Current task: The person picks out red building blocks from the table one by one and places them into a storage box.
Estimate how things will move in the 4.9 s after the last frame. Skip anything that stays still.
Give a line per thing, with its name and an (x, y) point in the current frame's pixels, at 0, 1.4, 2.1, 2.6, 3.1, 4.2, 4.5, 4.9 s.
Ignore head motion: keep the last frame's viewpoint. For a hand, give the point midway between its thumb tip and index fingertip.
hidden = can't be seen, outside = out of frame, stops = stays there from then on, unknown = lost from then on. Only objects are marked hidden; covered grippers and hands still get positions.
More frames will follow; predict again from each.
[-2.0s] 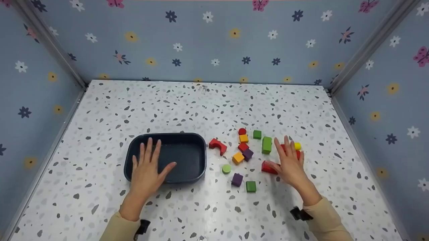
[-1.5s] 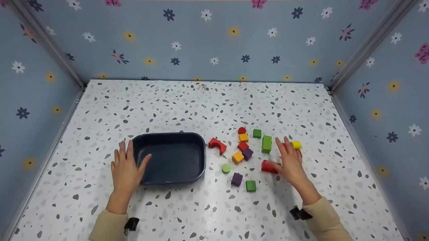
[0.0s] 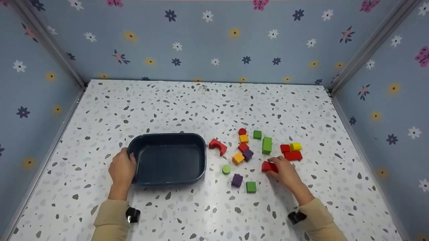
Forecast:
red rectangular block: (269, 167) (255, 163) (236, 161) (222, 159) (206, 157) (185, 168) (184, 170) (184, 171)
right hand: (262, 163) (247, 162) (228, 158) (214, 155) (197, 154) (178, 164) (177, 166) (179, 168)

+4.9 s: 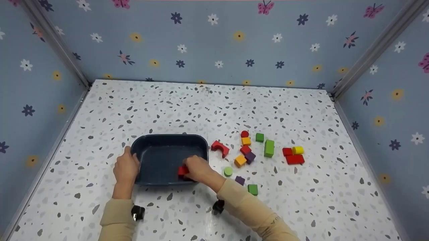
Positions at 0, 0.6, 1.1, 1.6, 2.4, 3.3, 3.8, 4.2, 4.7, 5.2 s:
red arch block: (221, 147) (221, 147) (221, 147) (221, 147) (221, 147) (220, 147) (220, 146) (221, 145) (219, 143) (212, 142)
right hand: (181, 169) (182, 169) (181, 160) (195, 149) (214, 143) (216, 146) (216, 146) (217, 145) (215, 142) (208, 142)

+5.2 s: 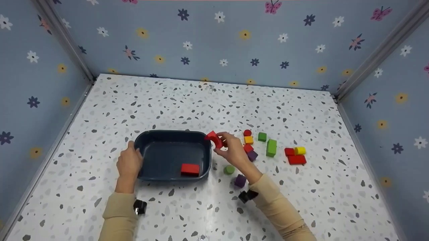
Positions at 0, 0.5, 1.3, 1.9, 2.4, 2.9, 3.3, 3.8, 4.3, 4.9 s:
red arch block: (215, 139) (203, 141) (194, 143) (191, 146) stops
right hand: (211, 139) (199, 141) (190, 143) (188, 147) (189, 148) (190, 146) (189, 146) (190, 142) (201, 137) (223, 129)

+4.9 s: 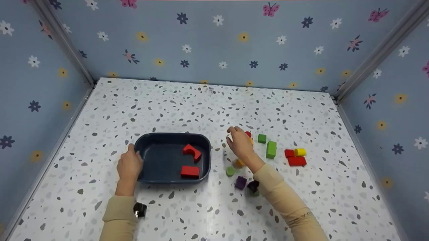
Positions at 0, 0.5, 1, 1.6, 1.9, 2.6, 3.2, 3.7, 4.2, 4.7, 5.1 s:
red cylinder block: (249, 135) hidden hidden (246, 135) (246, 134) (241, 131) (229, 132) (216, 137) (200, 145) (190, 152) (186, 156)
right hand: (223, 132) (234, 129) (238, 130) (238, 132) (239, 131) (234, 127) (220, 128) (207, 134) (191, 142) (182, 150) (179, 154)

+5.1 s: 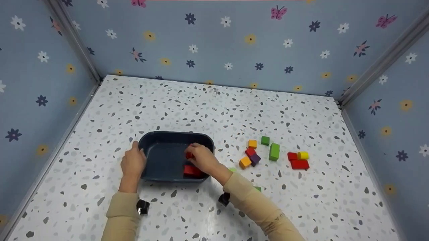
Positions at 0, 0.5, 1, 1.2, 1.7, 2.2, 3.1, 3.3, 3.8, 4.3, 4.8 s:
right hand: (182, 153) (184, 156) (184, 156) (184, 156) (185, 155) (187, 150) (220, 144) (225, 144) (238, 146) stops

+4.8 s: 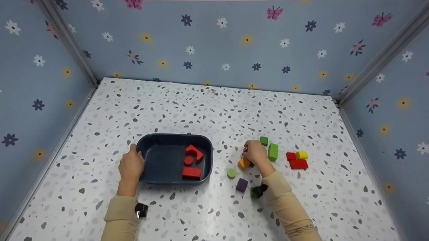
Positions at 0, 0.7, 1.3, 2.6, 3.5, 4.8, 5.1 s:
red cube block: (247, 151) (247, 151) (247, 149) (224, 150) (191, 160) (171, 170) (171, 170)
right hand: (239, 148) (241, 150) (240, 149) (216, 147) (183, 156) (164, 167) (165, 167)

